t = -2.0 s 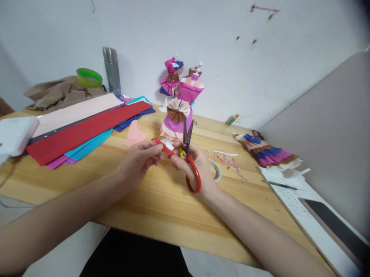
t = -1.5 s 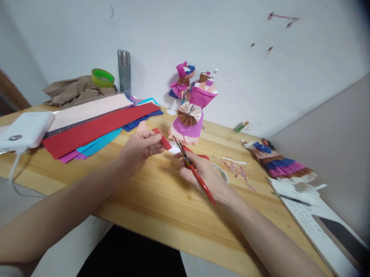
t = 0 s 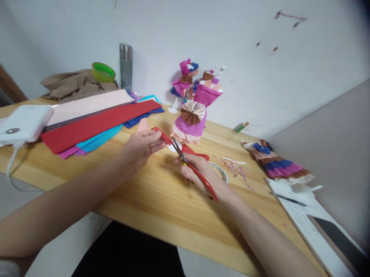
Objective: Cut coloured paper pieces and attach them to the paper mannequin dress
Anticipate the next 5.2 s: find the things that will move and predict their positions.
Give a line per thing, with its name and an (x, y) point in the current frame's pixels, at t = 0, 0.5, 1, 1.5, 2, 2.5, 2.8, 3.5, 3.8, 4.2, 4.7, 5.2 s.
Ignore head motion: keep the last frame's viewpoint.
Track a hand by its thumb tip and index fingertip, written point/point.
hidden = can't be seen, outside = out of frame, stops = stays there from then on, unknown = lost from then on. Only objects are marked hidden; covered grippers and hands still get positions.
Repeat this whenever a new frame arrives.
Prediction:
narrow red paper strip: (165, 136) (166, 138) (166, 139) (166, 139) (165, 139) (167, 140) (168, 139) (166, 138) (165, 138) (168, 141) stops
left hand: (164, 132)/(163, 135) (165, 134)/(166, 138) (166, 135)/(165, 138) (164, 135)/(165, 139) (167, 135)/(164, 138) (170, 135)/(166, 140) (170, 136)/(167, 140) (169, 133)/(166, 138) (169, 133)/(166, 138) (169, 137)/(168, 142) (171, 138)/(168, 143) (168, 140)/(167, 144)
right hand: (176, 166)/(178, 172) (176, 167)/(181, 175) (173, 166)/(178, 173) (172, 166)/(181, 174) (173, 166)/(181, 174) (176, 166)/(179, 175) (184, 166)/(182, 177) (183, 166)/(184, 176) (177, 167)/(181, 176) (177, 165)/(177, 174) (174, 167)/(176, 174) (171, 167)/(174, 173)

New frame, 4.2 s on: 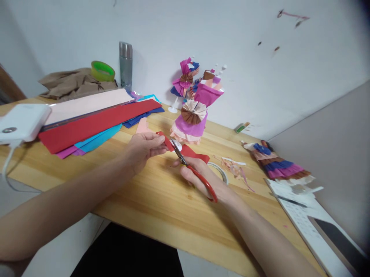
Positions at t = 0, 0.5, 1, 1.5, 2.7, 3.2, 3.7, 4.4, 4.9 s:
red and yellow scissors: (184, 161) (182, 161) (181, 162) (181, 162) (182, 162) (182, 162) (182, 163) (183, 163) (173, 172)
narrow red paper strip: (167, 142) (167, 143) (168, 144) (168, 144) (168, 146) (169, 146) (168, 144) (153, 123) (153, 125)
left hand: (169, 137)/(167, 142) (170, 139)/(167, 144) (167, 140)/(167, 145) (168, 140)/(167, 144) (170, 141)/(169, 145) (172, 141)/(170, 145) (171, 141)/(169, 145) (155, 120)/(152, 123) (158, 121)/(156, 127)
right hand: (177, 166)/(177, 175) (173, 168)/(176, 175) (170, 168)/(174, 174) (169, 166)/(178, 178) (175, 168)/(174, 175) (173, 166)/(175, 178) (170, 170)/(173, 172) (173, 179)/(175, 164) (170, 185)/(164, 161)

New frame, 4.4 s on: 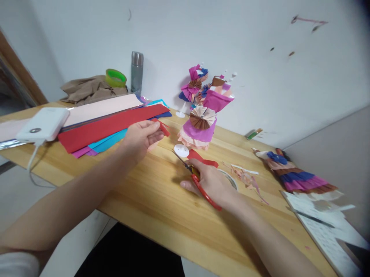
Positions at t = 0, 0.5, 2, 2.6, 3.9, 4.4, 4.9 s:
red and yellow scissors: (191, 168) (180, 177) (187, 168) (187, 170) (184, 172) (174, 166) (173, 163)
narrow red paper strip: (162, 127) (163, 129) (172, 141) (173, 142) (166, 132) (174, 148) (173, 143)
left hand: (165, 124)/(162, 127) (168, 126)/(165, 131) (176, 138)/(173, 143) (175, 139)/(174, 145) (169, 130)/(163, 137) (176, 147)/(175, 151) (174, 137)/(170, 144)
right hand: (180, 184)/(183, 168) (177, 190)/(172, 165) (176, 175)/(178, 175) (176, 175)/(177, 175) (179, 185)/(174, 167) (178, 179)/(178, 158) (177, 175)/(180, 171)

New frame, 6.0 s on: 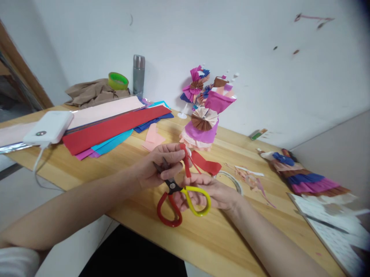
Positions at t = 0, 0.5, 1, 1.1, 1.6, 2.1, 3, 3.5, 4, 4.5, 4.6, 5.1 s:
red and yellow scissors: (173, 187) (184, 212) (200, 169) (197, 167) (192, 167) (191, 168) (190, 168) (189, 168) (190, 169) (190, 169) (190, 169) (188, 186)
narrow red paper strip: (186, 159) (186, 154) (174, 142) (173, 141) (176, 143) (177, 144) (179, 149) (180, 148) (180, 149) (179, 148) (177, 146) (176, 142)
left hand: (190, 152)/(185, 162) (189, 150)/(186, 159) (178, 141)/(172, 146) (178, 139)/(171, 145) (179, 141)/(174, 148) (180, 144)/(177, 150) (181, 147)/(178, 154) (184, 147)/(180, 153) (183, 147)/(179, 154) (181, 146)/(178, 151) (179, 143)/(175, 149) (179, 140)/(172, 145)
right hand: (195, 188)/(184, 185) (212, 269)/(170, 219) (196, 182)/(182, 170) (189, 179)/(181, 170) (181, 177)/(177, 166) (181, 176)/(179, 170) (179, 173)/(173, 171) (178, 174)/(172, 169) (179, 174)/(173, 172) (178, 175)/(177, 176) (178, 175)/(179, 175) (188, 200)/(177, 168)

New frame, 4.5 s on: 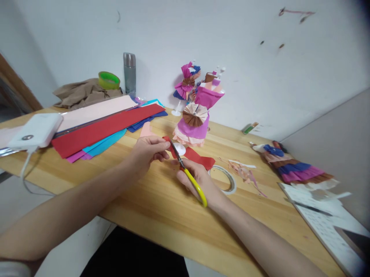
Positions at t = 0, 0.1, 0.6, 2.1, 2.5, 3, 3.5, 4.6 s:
red and yellow scissors: (183, 165) (182, 165) (182, 182) (174, 182) stops
narrow red paper strip: (171, 145) (169, 143) (167, 140) (183, 169) (179, 165) (178, 163) (181, 165) (199, 119)
left hand: (173, 143)/(170, 148) (171, 140)/(167, 146) (170, 137)/(164, 143) (187, 162)/(180, 169) (182, 155)/(179, 162) (181, 153)/(179, 161) (184, 157)/(180, 165) (192, 123)/(187, 125)
right hand: (171, 173)/(171, 173) (172, 172)/(173, 172) (182, 196)/(171, 165) (183, 165)/(185, 168) (204, 153)/(207, 157) (250, 162)/(244, 164) (231, 154)/(226, 154) (216, 114)/(213, 115)

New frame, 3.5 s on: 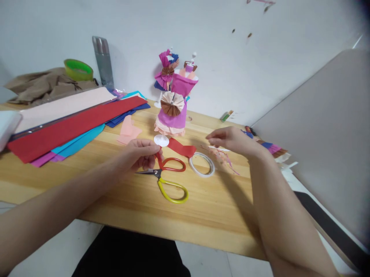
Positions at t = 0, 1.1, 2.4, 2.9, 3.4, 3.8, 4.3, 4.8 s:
narrow red paper strip: (160, 156) (173, 107) (170, 108) (169, 112) (167, 117) (156, 125) (150, 138) (141, 146)
brown and cream pleated paper rosette: (172, 104) (172, 104) (169, 107) (169, 113) (166, 116) (145, 140) stops
left hand: (163, 148)/(160, 156) (166, 112)/(162, 115) (158, 106)/(160, 105) (158, 112)/(157, 112) (157, 110)/(158, 108) (141, 120)/(141, 123) (134, 140)/(139, 141) (131, 140)/(132, 138)
right hand: (208, 141)/(204, 141) (187, 102)/(186, 104) (186, 111)/(183, 114) (180, 118)/(177, 121) (180, 116)/(177, 121) (171, 124)/(169, 130) (167, 141)/(166, 146) (156, 152)/(154, 156)

